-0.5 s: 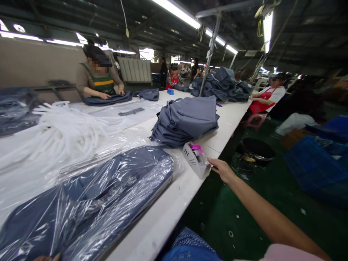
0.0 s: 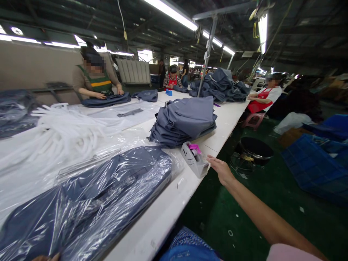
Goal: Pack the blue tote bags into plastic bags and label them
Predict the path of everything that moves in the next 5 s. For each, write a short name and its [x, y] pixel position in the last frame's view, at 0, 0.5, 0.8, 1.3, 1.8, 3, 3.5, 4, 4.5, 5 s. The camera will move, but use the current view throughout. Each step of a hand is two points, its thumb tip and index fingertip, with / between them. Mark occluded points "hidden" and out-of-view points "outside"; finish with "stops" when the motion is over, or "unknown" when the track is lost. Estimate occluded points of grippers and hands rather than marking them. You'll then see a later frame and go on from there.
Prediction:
blue tote bag in clear plastic: hidden hidden [119, 198] [122, 193] [126, 192] [105, 203] [96, 197] [51, 165] [117, 204] [115, 218]
right hand: [207, 159]/[206, 160] [210, 175]/[210, 176] [187, 198]/[185, 195] [64, 256]/[70, 248] [64, 248]/[70, 229] [135, 224]/[134, 212] [126, 203]/[120, 190] [74, 162]/[71, 143] [115, 166]/[116, 161] [100, 178]/[96, 172]

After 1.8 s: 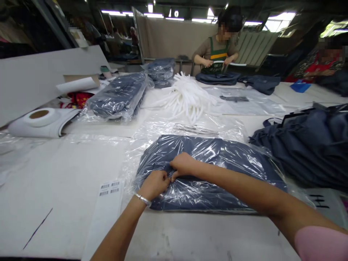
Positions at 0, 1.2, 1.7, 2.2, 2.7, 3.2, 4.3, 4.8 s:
blue tote bag in clear plastic: [206, 171] [197, 169] [197, 162] [195, 121] [200, 177] [198, 188] [223, 193] [216, 186]
white barcode label sheet: [104, 216] [104, 216] [104, 216] [104, 216] [104, 216] [104, 216] [102, 240] [104, 238]
left hand: [169, 178]/[167, 185] [200, 200]/[212, 184] [196, 179]/[205, 161] [211, 134]/[192, 133] [184, 195]/[185, 186] outside [92, 240]/[84, 228] [97, 243]/[78, 228]
right hand: [172, 177]/[176, 167] [230, 224]/[229, 209] [243, 205]/[241, 186] [253, 140]/[251, 116] [236, 153]/[231, 146] [211, 152]/[208, 144] [216, 259]/[205, 246] [120, 248]/[124, 223]

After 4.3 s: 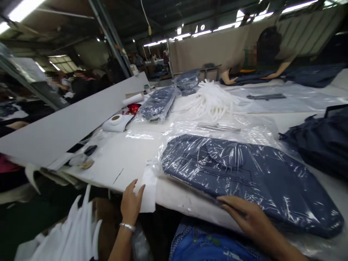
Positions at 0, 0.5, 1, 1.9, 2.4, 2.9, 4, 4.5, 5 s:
blue tote bag in clear plastic: [239, 176] [230, 170] stops
white barcode label sheet: [148, 188] [148, 191] [139, 201] [149, 202] [149, 203] [149, 198] [147, 198] [147, 199] [140, 182]
small barcode sticker: hidden hidden hidden hidden hidden [147, 174] [147, 175] [142, 175] [178, 176]
left hand: [144, 185]/[139, 180] [145, 190]/[135, 181] [137, 204]/[134, 192] [148, 178]/[147, 169] [149, 179]/[150, 168] [145, 175]/[140, 170] [145, 180]/[142, 170] [140, 176]/[136, 171] [175, 184]/[173, 173]
right hand: [224, 208]/[216, 199] [159, 192]/[160, 183] [150, 181]/[153, 176] [147, 179]/[150, 179] [147, 181]/[150, 182] [151, 180]/[152, 178] [151, 171]/[152, 173] [155, 182]/[157, 175] [182, 183]/[180, 179]

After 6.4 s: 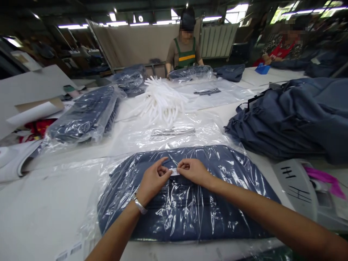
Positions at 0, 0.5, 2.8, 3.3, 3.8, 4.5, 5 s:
blue tote bag in clear plastic: [186, 194] [186, 194] hidden hidden [75, 108] stops
blue tote bag with black tag: [304, 102] [304, 102] [304, 102] [304, 102] [304, 102] [287, 104] [234, 117]
right hand: [178, 170]/[178, 171] [178, 171]/[177, 171] [81, 8]/[101, 8] unknown

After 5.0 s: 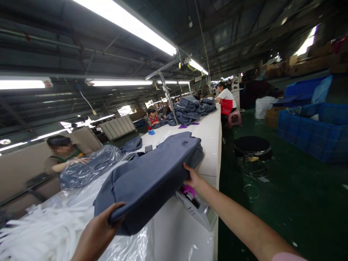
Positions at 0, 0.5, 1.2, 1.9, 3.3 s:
blue tote bag with black tag: [150, 180] [132, 196] outside outside outside
left hand: [125, 215]/[127, 202] [113, 214]/[119, 196] outside unknown
right hand: [183, 164]/[181, 165] [139, 181]/[141, 176] outside outside unknown

